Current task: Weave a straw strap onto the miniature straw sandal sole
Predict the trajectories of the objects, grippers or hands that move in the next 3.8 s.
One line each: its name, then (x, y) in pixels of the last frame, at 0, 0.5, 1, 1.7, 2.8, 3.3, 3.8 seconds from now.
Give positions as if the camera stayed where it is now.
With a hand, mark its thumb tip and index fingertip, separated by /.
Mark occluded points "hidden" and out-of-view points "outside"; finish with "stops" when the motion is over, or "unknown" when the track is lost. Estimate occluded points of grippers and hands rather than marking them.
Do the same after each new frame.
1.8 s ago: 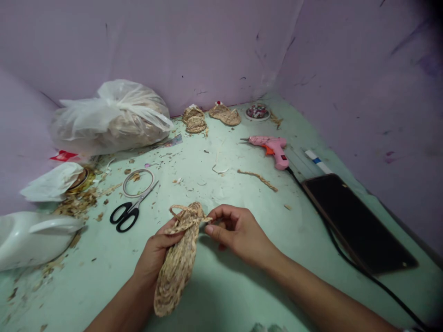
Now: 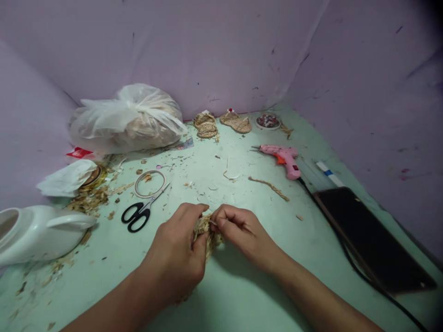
woven straw sandal sole: (209, 245) (203, 260) (207, 271) (193, 255) (226, 252) (219, 255) (219, 255)
braided straw strap: (205, 224) (199, 224) (204, 232) (189, 221) (217, 215) (215, 214) (216, 230)
left hand: (201, 231)/(209, 216) (202, 228)/(207, 216) (204, 235)/(215, 215) (195, 225)/(192, 199) (207, 230)/(207, 222) (202, 233)/(203, 230) (199, 245)/(205, 246)
right hand: (218, 223)/(224, 235) (241, 197)/(241, 190) (218, 229)/(208, 233) (245, 197)/(243, 203) (229, 225)/(224, 215) (232, 226)/(229, 220) (234, 233)/(227, 230)

